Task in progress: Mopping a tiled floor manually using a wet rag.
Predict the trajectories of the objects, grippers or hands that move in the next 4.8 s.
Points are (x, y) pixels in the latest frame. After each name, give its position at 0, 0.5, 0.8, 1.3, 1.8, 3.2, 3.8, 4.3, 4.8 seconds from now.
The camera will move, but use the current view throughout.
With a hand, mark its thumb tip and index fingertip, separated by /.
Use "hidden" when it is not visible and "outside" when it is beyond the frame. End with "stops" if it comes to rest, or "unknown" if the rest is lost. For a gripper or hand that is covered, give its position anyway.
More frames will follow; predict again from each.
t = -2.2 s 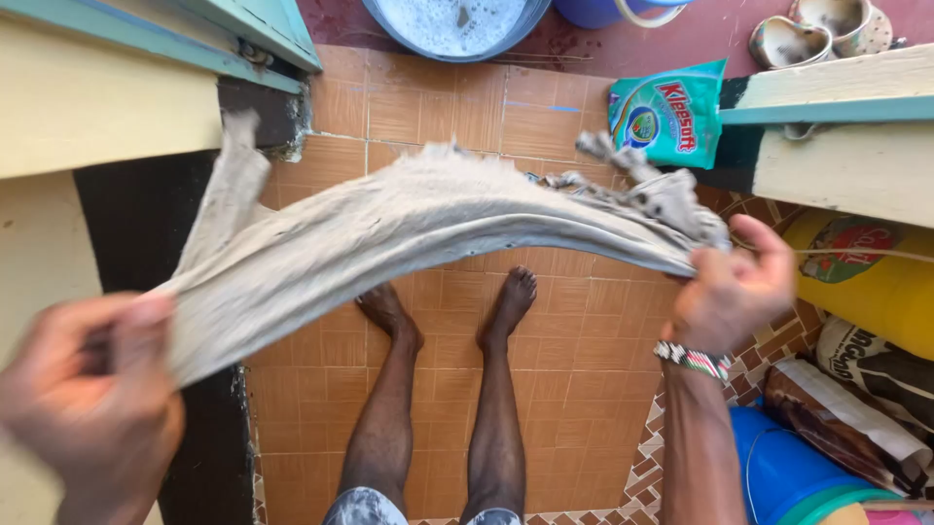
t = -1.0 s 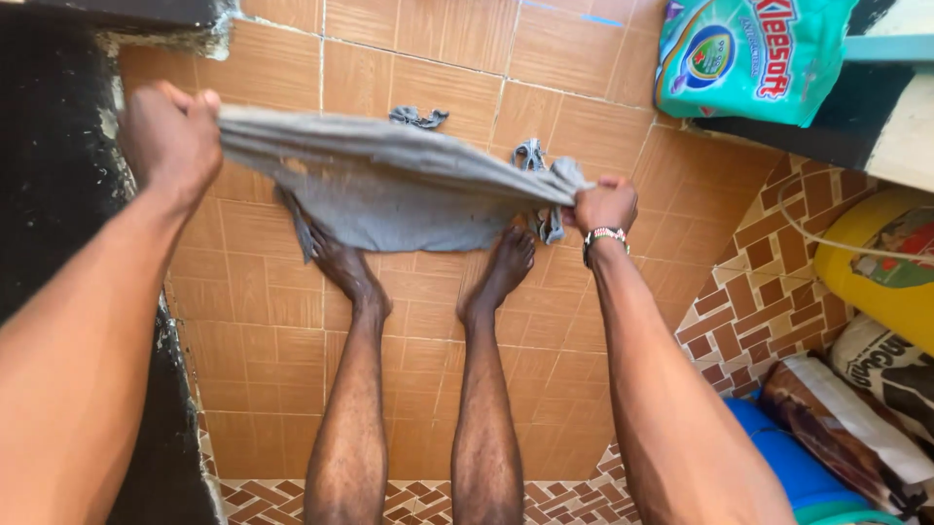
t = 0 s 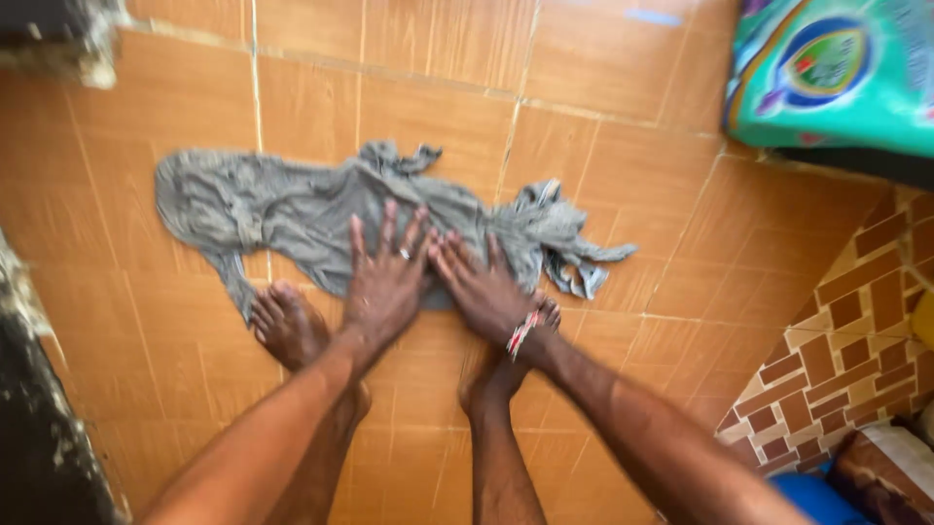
torn gray rag: (379, 211) (466, 93) (500, 80) (476, 91) outside (557, 137) (286, 30) (281, 101) (587, 109)
left hand: (429, 272)/(433, 224) (496, 116)/(471, 38) (557, 102)/(539, 5) (468, 73)/outside outside (518, 124)/(577, 76) (187, 138)/(108, 70) (309, 198)/(236, 180) (553, 126)/(489, 83)
right hand: (471, 290)/(435, 249) (550, 105)/(520, 52) (614, 129)/(606, 66) (442, 162)/(494, 125) (339, 22)/outside (440, 238)/(510, 200) (283, 145)/(276, 43) (355, 127)/(312, 60) (627, 204)/(639, 134)

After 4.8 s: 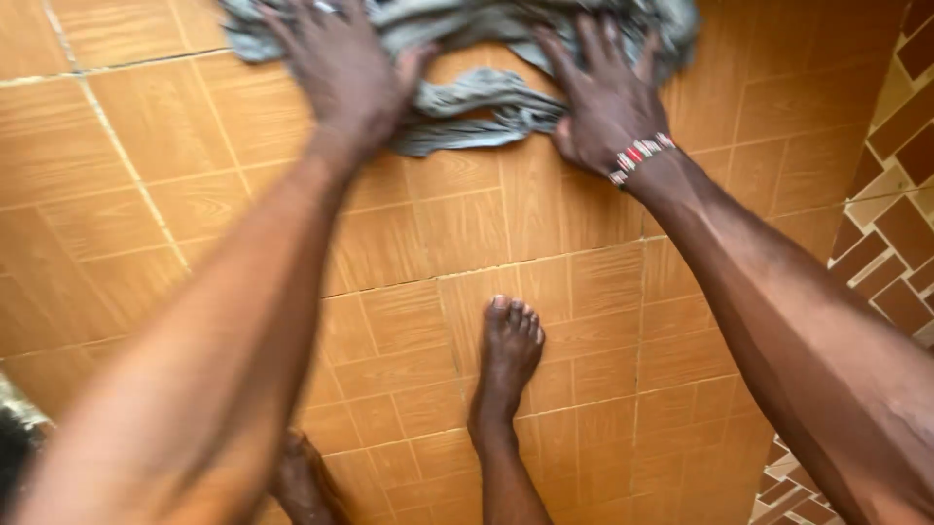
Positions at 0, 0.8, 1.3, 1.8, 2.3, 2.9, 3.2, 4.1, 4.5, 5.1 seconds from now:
torn gray rag: (474, 29) (201, 220) (66, 261) (355, 223) (570, 218) (297, 373) (175, 390) (470, 195) (297, 303) (251, 334)
left hand: (440, 61)/(366, 44) (157, 245)/(55, 162) (106, 306)/outside (386, 275)/(293, 297) (548, 277)/(504, 206) (283, 432)/(226, 383) (197, 435)/(113, 426) (455, 269)/(393, 204) (270, 313)/(211, 235) (295, 375)/(220, 397)
right hand: (568, 124)/(546, 36) (289, 326)/(270, 274) (155, 241)/(50, 201) (468, 172)/(444, 147) (632, 285)/(663, 255) (340, 403)/(329, 373) (203, 381)/(168, 355) (580, 241)/(589, 197) (352, 417)/(356, 389) (335, 283)/(258, 276)

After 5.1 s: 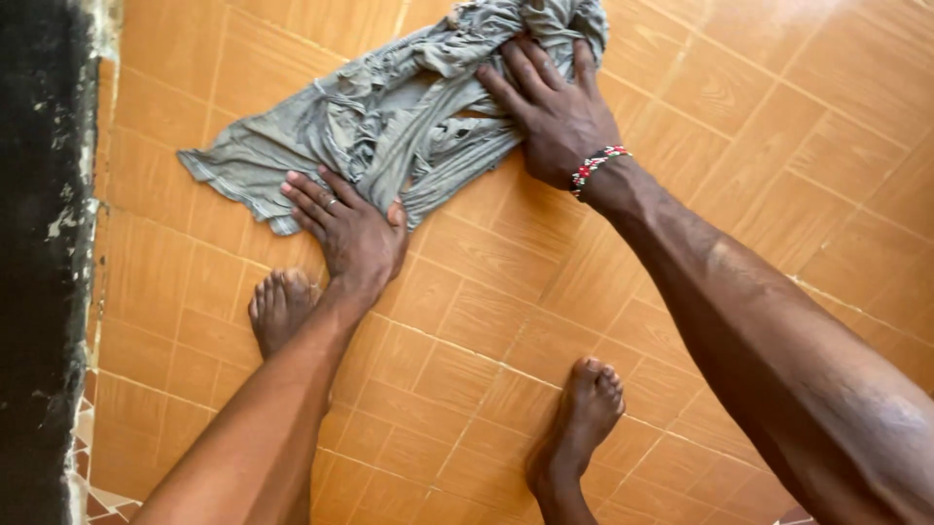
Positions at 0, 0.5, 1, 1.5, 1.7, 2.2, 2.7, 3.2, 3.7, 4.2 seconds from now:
torn gray rag: (409, 124) (745, 222) (621, 228) (294, 146) (296, 177) (547, 235) (649, 338) (339, 165) (286, 222) (544, 321)
left hand: (398, 200)/(317, 171) (698, 271)/(670, 190) (553, 213)/(609, 130) (212, 192)/(162, 119) (249, 236)/(179, 194) (500, 259)/(448, 212) (592, 315)/(628, 250) (254, 126)/(226, 41) (295, 295)/(221, 261) (531, 368)/(492, 314)
right hand: (527, 127)/(483, 63) (812, 322)/(852, 261) (554, 335)/(625, 314) (363, 243)/(358, 167) (396, 233)/(363, 184) (651, 307)/(657, 264) (592, 396)/(650, 387) (355, 262)/(365, 214) (393, 247)/(348, 205) (664, 367)/(666, 339)

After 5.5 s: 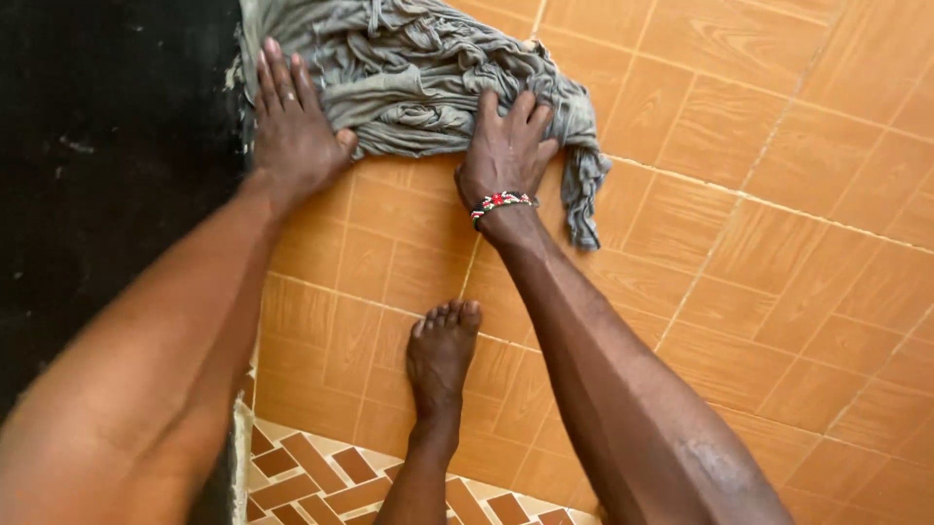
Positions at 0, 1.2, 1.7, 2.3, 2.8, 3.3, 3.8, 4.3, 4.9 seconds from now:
torn gray rag: (416, 85) (800, 291) (485, 160) (475, 258) (793, 304) (582, 312) (377, 307) (535, 391) (722, 456)
left hand: (350, 124)/(290, 52) (766, 319)/(794, 230) (451, 163)/(448, 64) (473, 300)/(402, 284) (766, 343)/(792, 278) (551, 311)/(570, 229) (331, 325)/(277, 284) (503, 423)/(451, 397) (698, 495)/(704, 432)
right hand: (486, 159)/(492, 111) (766, 396)/(819, 390) (495, 282)/(519, 255) (605, 269)/(591, 238) (865, 404)/(881, 377) (585, 413)/(616, 397) (443, 353)/(435, 326) (622, 397)/(623, 382) outside

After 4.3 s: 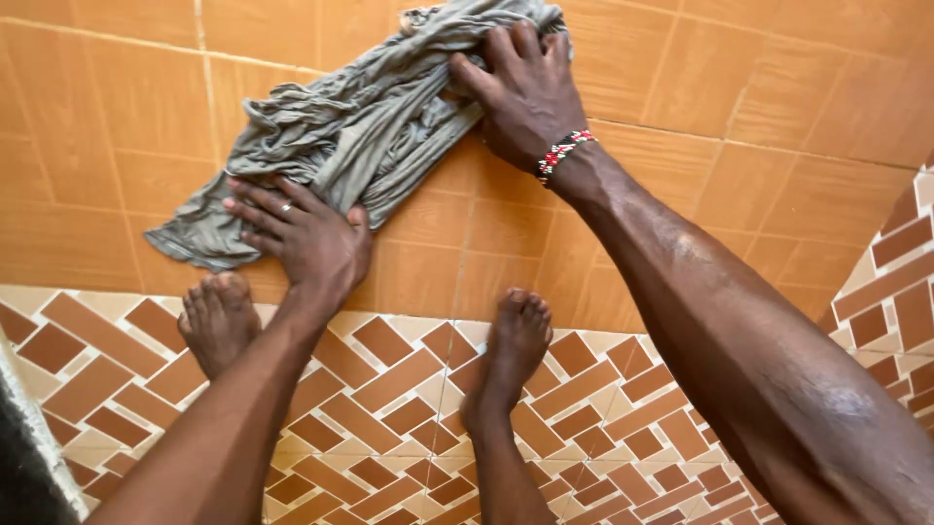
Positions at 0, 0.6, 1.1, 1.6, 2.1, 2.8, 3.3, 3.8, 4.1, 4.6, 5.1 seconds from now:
torn gray rag: (365, 128) (617, 185) (290, 83) (104, 127) (462, 167) (504, 209) (147, 142) (248, 248) (477, 255) (507, 316) (185, 209)
left hand: (353, 207)/(268, 176) (593, 231)/(585, 139) (239, 93)/outside (94, 202)/outside (466, 223)/(390, 182) (451, 232)/(474, 157) (84, 165)/(25, 66) (267, 276)/(180, 261) (487, 303)/(433, 262) (463, 307)/(496, 250) (71, 204)/(49, 158)
right hand: (471, 99)/(460, 62) (679, 281)/(709, 251) (351, 231)/(381, 192) (200, 130)/(161, 100) (616, 161)/(608, 134) (508, 307)/(539, 299) (233, 244)/(246, 215) (389, 257)/(361, 237) (619, 281)/(611, 254) (468, 394)/(508, 397) (232, 307)/(248, 281)

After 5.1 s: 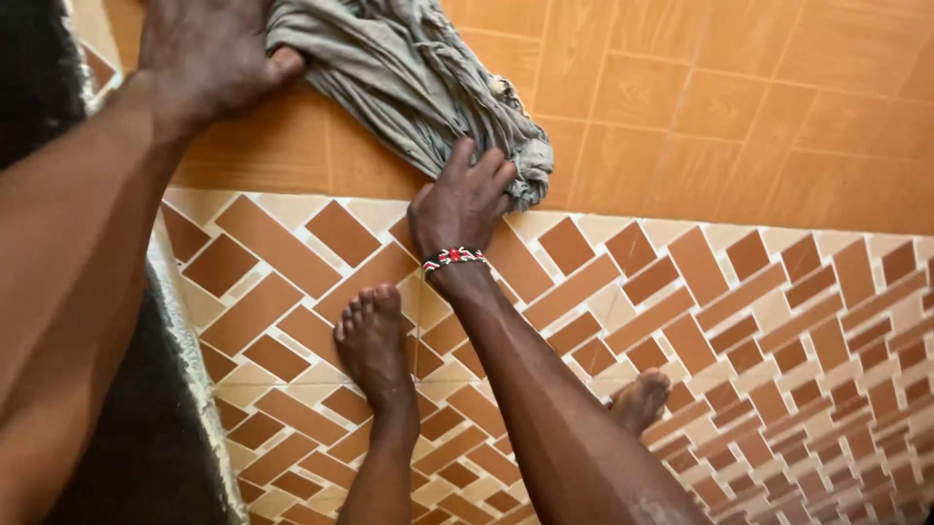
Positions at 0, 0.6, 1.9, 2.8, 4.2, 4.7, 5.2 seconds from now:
torn gray rag: (409, 76) (420, 148) (454, 182) (441, 307) (397, 266) (389, 313) (654, 281)
left hand: (293, 69)/(261, 20) (407, 180)/(329, 161) (404, 214)/(412, 131) (433, 275)/(362, 276) unknown
right hand: (444, 191)/(470, 158) (592, 142)/(567, 106) (476, 296)/(506, 268) (665, 444)/(642, 445) (411, 320)/(397, 287) unknown

